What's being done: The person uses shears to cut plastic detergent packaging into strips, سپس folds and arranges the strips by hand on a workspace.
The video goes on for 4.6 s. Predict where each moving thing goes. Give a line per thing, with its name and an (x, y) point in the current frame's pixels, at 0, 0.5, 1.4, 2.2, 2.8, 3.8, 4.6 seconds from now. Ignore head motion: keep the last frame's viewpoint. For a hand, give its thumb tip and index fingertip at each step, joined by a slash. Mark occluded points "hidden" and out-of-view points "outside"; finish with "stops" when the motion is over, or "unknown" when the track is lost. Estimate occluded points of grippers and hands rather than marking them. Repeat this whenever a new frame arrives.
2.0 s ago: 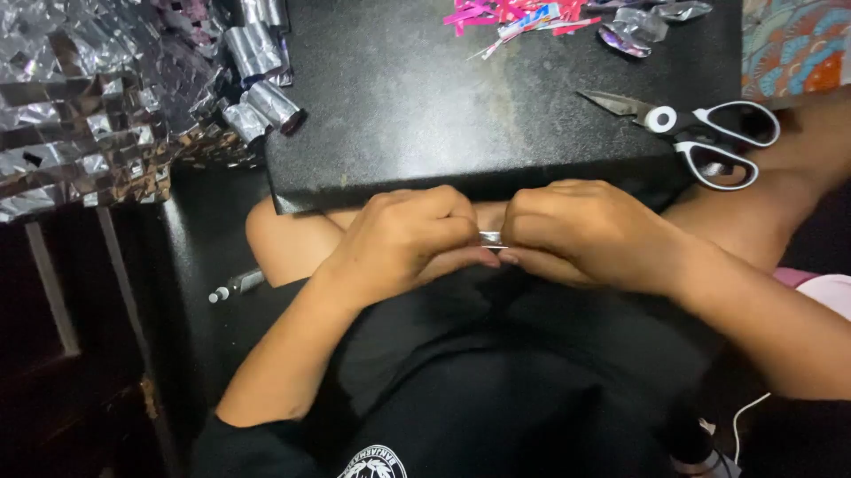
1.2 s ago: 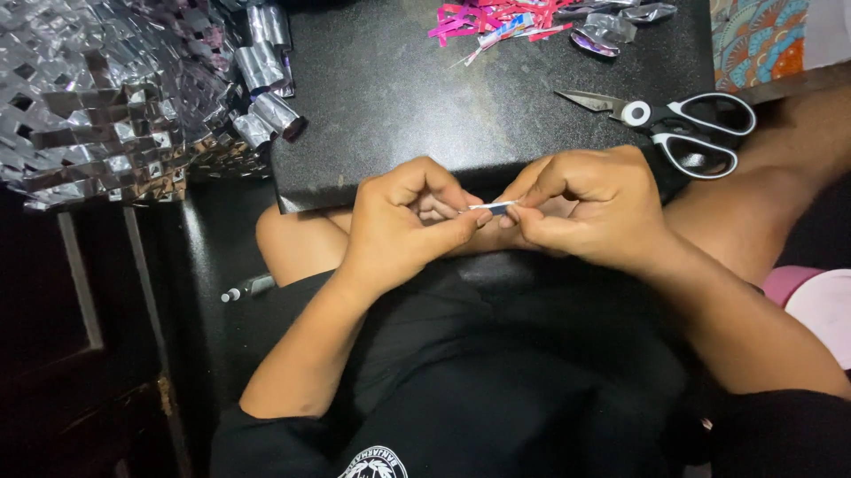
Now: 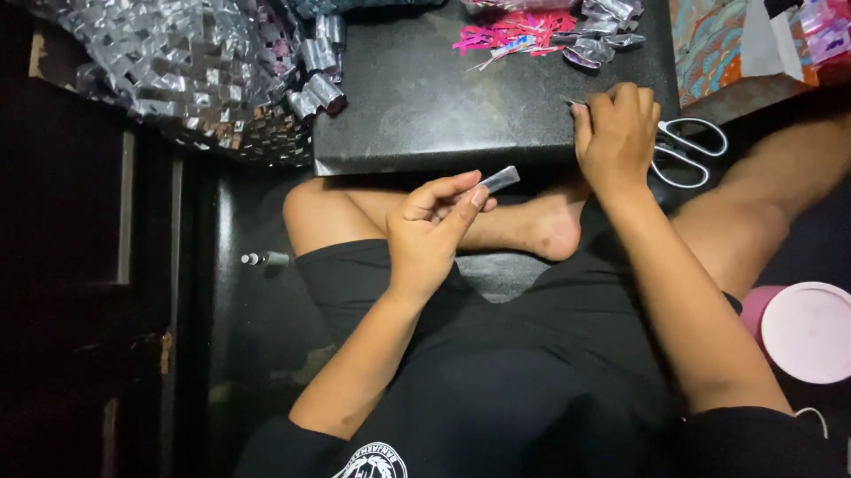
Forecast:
black and white scissors: (658, 143) (572, 296) (554, 463) (555, 455) (514, 336) (516, 95) (514, 71)
narrow folded silver wrapper strip: (495, 182) (480, 214) (536, 468) (507, 406) (459, 256) (480, 54) (483, 45)
left hand: (478, 203)/(476, 180) (466, 227)/(464, 211) (529, 472)/(528, 467) (480, 418)/(476, 426) (479, 313)/(448, 247) (476, 79)/(467, 45) (472, 56)/(476, 65)
right hand: (580, 107)/(589, 103) (528, 229)/(536, 169) (538, 460)/(526, 427) (549, 406)/(518, 361) (509, 247)/(484, 203) (492, 68)/(477, 49) (505, 35)/(484, 38)

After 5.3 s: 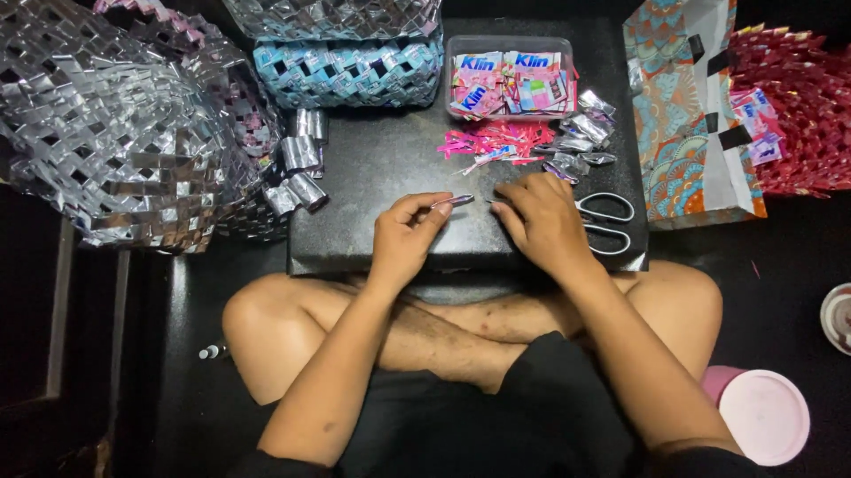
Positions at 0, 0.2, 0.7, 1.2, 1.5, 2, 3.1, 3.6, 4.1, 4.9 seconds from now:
black and white scissors: (588, 220) (559, 217) stops
narrow folded silver wrapper strip: (455, 200) (463, 211) (573, 166) (545, 178) stops
silver wrapper piece with pink inside: (307, 191) (307, 191) (310, 195) (424, 205) (450, 213) (451, 230) (460, 229) (482, 230) (463, 236) (457, 230)
curled silver wrapper piece: (281, 199) (281, 199) (335, 205) (401, 213) (429, 231) (332, 187) (325, 190) stops
left hand: (451, 210)/(449, 199) (457, 219)/(458, 206) (328, 203)/(285, 168) (429, 227)/(404, 182) (448, 236)/(431, 188) (366, 197)/(320, 162) (451, 228)/(451, 207) (477, 247)/(460, 199) (461, 245)/(453, 195) (450, 231)/(446, 213)
right hand: (494, 203)/(495, 189) (471, 223)/(475, 198) (582, 170)/(585, 166) (508, 212)/(507, 199) (469, 232)/(469, 193) (468, 239)/(460, 218) (468, 234)/(466, 221) (493, 222)/(488, 216) (473, 244)/(480, 204) (472, 240)/(473, 220)

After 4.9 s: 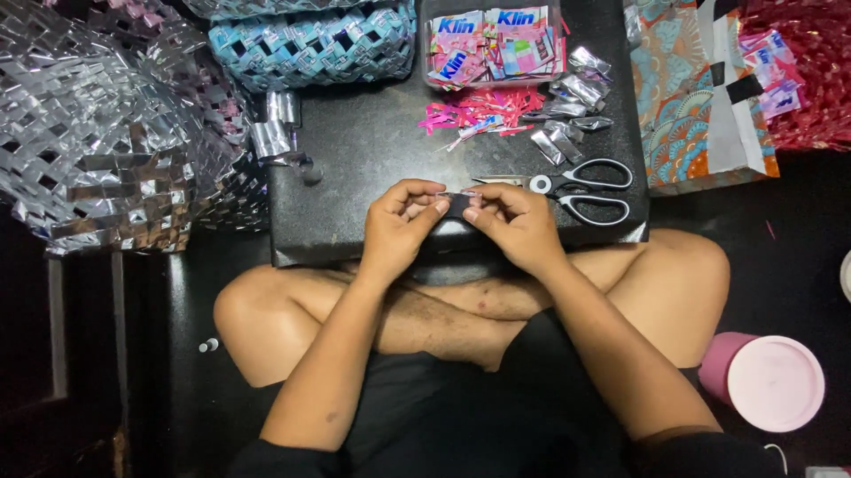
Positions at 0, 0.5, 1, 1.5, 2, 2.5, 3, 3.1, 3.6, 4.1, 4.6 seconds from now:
left hand: (445, 206)/(441, 187) (463, 221)/(446, 186) (452, 215)/(447, 191) (453, 219)/(448, 189) (452, 223)/(452, 202) (436, 207)/(455, 200) (450, 211)/(451, 197) (450, 210)/(451, 197) (444, 209)/(448, 200) (450, 216)/(447, 195) (450, 217)/(449, 201)
right hand: (470, 216)/(470, 194) (470, 209)/(479, 207) (477, 208)/(480, 202) (480, 209)/(482, 198) (489, 205)/(485, 197) (493, 202)/(484, 197) (485, 205)/(482, 200) stops

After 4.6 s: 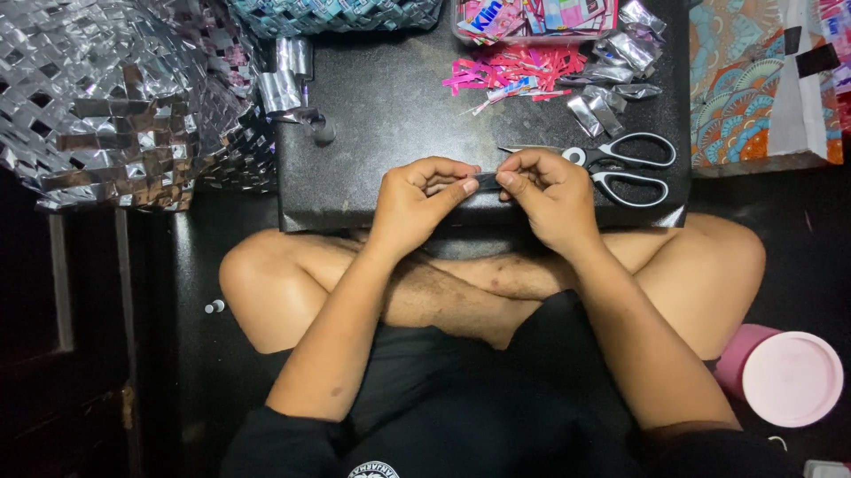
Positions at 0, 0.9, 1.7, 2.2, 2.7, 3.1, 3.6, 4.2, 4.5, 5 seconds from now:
black and white scissors: (596, 163) (596, 163) (596, 163) (596, 163) (596, 163) (596, 163) (596, 163) (622, 180) (530, 257) (649, 205)
silver wrapper piece with pink inside: (487, 179) (488, 177) (486, 182) (481, 156) (484, 176) (497, 172) (496, 173) (492, 154) (508, 177) (467, 155)
left hand: (473, 186)/(472, 168) (470, 177)/(473, 169) (473, 183)/(476, 175) (484, 179)/(476, 163) (474, 170)/(481, 160) (480, 178)/(480, 153) (483, 178)/(484, 162) (475, 165)/(474, 153) (486, 175)/(487, 161) (446, 164)/(453, 156)
right hand: (503, 175)/(503, 167) (504, 174)/(504, 167) (494, 174)/(500, 180) (493, 168)/(499, 171) (497, 170)/(505, 154) (519, 161)/(528, 137) (515, 164)/(524, 145) (550, 164)/(565, 143) (519, 202)/(510, 144) (690, 128)/(692, 72)

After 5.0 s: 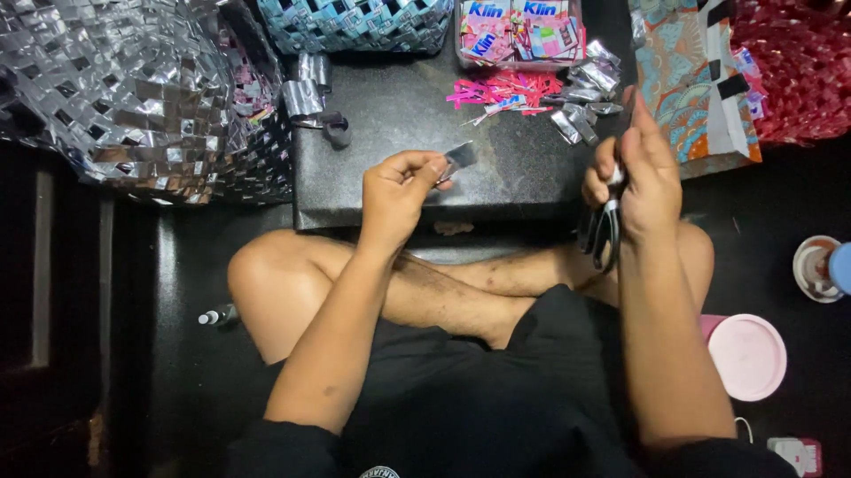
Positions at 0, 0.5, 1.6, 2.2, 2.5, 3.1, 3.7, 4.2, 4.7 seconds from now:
black and white scissors: (613, 193) (519, 221) (560, 230) (606, 170) (595, 179) stops
silver wrapper piece with pink inside: (457, 159) (473, 179) (502, 185) (481, 178) (489, 183) (473, 183) (475, 184) (476, 182) (471, 198)
left hand: (440, 167)/(444, 161) (492, 192)/(478, 165) (487, 201)/(466, 205) (474, 196)/(467, 170) (479, 207)/(471, 176) (471, 188)/(465, 179) (469, 186)/(465, 176) (469, 184)/(465, 168) (479, 205)/(462, 176)
right hand: (636, 130)/(631, 89) (503, 178)/(504, 178) (538, 189)/(514, 169) (552, 167)/(549, 149) (514, 186)/(510, 154) (492, 185)/(494, 169) (489, 188)/(488, 173) (492, 182)/(492, 169) (493, 195)/(481, 196)

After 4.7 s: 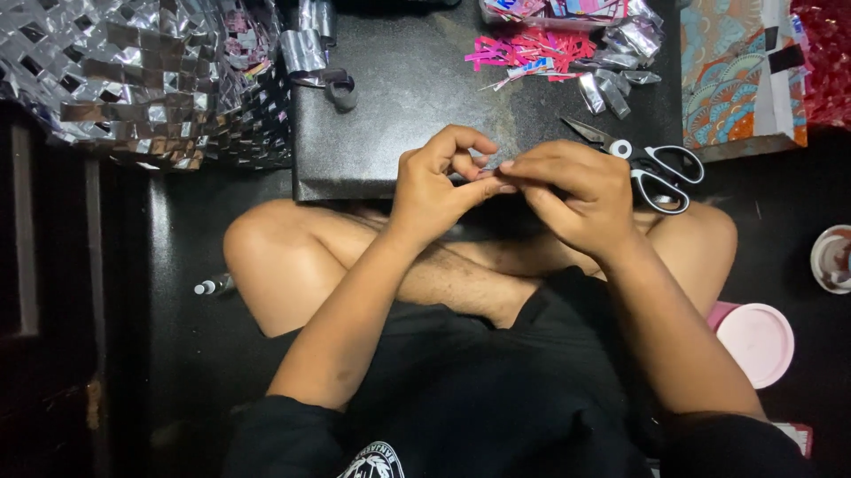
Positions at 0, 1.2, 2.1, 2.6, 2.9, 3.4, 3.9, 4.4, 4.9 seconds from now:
silver wrapper piece with pink inside: (497, 174) (511, 199) (502, 233) (508, 238) (514, 220) (522, 186) (516, 182) (500, 192) (507, 222)
left hand: (504, 183)/(488, 148) (515, 212)/(510, 187) (478, 239)/(480, 237) (483, 261)/(481, 250) (495, 260)/(495, 249) (501, 199)/(515, 169) (517, 202)/(527, 181) (496, 199)/(485, 199) (503, 214)/(486, 228)
right hand: (523, 173)/(510, 173) (529, 207)/(531, 211) (524, 254)/(528, 241) (514, 249)/(525, 234) (521, 207)/(523, 183) (538, 179)/(542, 178) (532, 160)/(527, 165) (510, 196)/(517, 201) (513, 205)/(525, 219)

